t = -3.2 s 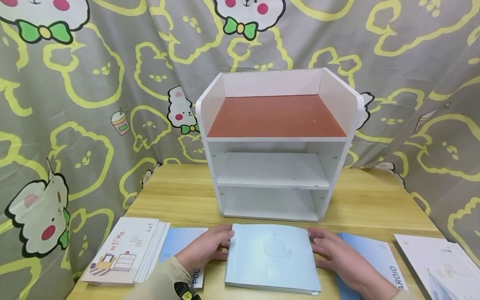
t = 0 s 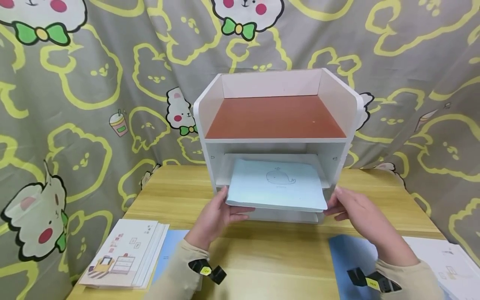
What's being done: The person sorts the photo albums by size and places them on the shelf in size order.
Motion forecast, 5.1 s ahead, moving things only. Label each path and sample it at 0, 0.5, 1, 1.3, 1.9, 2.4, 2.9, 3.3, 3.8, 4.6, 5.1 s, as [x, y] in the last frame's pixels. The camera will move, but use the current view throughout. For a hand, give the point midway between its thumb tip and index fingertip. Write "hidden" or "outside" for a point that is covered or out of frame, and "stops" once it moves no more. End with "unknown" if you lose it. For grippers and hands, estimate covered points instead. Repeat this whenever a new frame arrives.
light blue whale album: [277, 184] [276, 184] [275, 182] [275, 176] [276, 170] stops
blue Polaroid album: [168, 253] [168, 253] [168, 253] [168, 253] [168, 253] [168, 253] [168, 253] [168, 253] [168, 253] [185, 264] [217, 258]
left hand: [235, 186] [235, 202] [246, 215] [247, 211] [248, 205] [244, 200] [244, 200] [244, 201] [221, 214] [176, 242] [205, 235]
right hand: [335, 199] [319, 213] [308, 216] [305, 213] [301, 202] [297, 202] [296, 202] [292, 210] [285, 235] [284, 240] [282, 242]

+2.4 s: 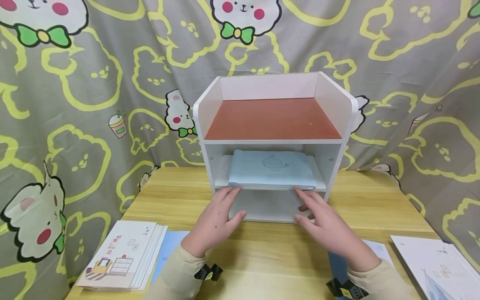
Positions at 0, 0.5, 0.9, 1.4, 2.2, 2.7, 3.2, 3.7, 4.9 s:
blue Polaroid album: [168, 252] [168, 252] [168, 252] [168, 252] [185, 262] [217, 255] [259, 253] [266, 249] [262, 229]
left hand: [243, 200] [243, 200] [243, 201] [220, 214] [175, 243] [204, 236] [242, 235] [247, 234] [249, 229]
right hand: [295, 202] [294, 202] [290, 210] [283, 235] [282, 240] [281, 241] [280, 238] [281, 246] [285, 235]

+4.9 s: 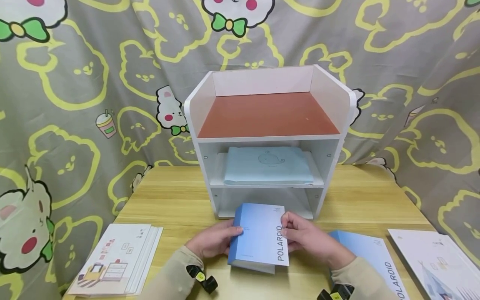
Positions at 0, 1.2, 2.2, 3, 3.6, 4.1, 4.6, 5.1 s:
blue Polaroid album: [259, 236] [239, 225] [241, 208] [241, 204] stops
blue Polaroid album: [369, 260] [369, 260] [369, 260] [369, 260] [369, 260] [369, 260] [357, 262] [342, 262]
left hand: [246, 228] [225, 222] [218, 230] [228, 229] [227, 226] [227, 226] [228, 227] [230, 228]
right hand: [282, 233] [252, 264] [249, 240] [242, 234] [240, 232] [274, 232] [344, 246] [328, 254]

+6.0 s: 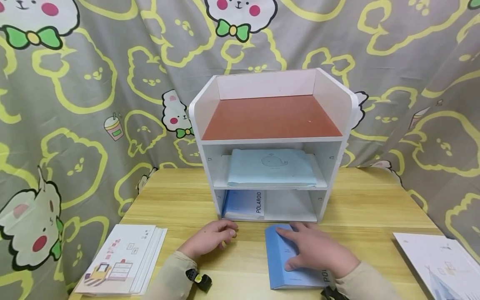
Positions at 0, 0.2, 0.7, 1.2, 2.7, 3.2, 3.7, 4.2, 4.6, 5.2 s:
blue Polaroid album: [299, 256] [297, 256] [297, 255] [288, 251] [274, 240] [258, 187] [241, 151] [233, 140] [231, 140] [232, 128]
left hand: [237, 233] [241, 236] [255, 246] [250, 240] [256, 233] [229, 190] [209, 164] [199, 152] stops
right hand: [281, 250] [279, 250] [304, 230] [313, 235] [291, 254] [281, 205] [269, 160] [257, 161] [269, 173] [258, 168]

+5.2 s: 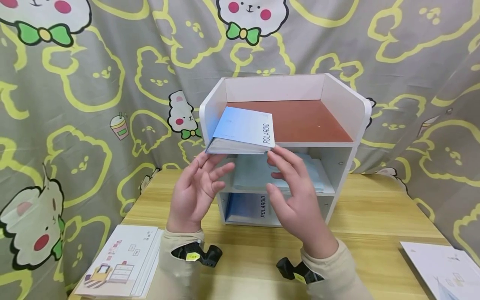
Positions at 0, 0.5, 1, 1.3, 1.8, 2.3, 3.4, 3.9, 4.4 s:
left hand: [207, 154] [210, 157] [223, 162] [224, 162] [226, 163] [240, 175] [266, 233] [264, 239] [265, 240]
right hand: [271, 170] [266, 172] [256, 173] [255, 172] [255, 171] [273, 185] unknown

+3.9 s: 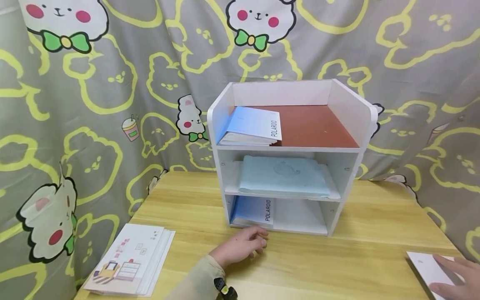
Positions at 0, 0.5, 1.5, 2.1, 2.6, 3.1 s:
white album with tent picture: hidden hidden [325, 274] [286, 272] [283, 269] [282, 267]
left hand: [269, 242] [269, 244] [268, 243] [258, 238] [253, 243] [256, 250]

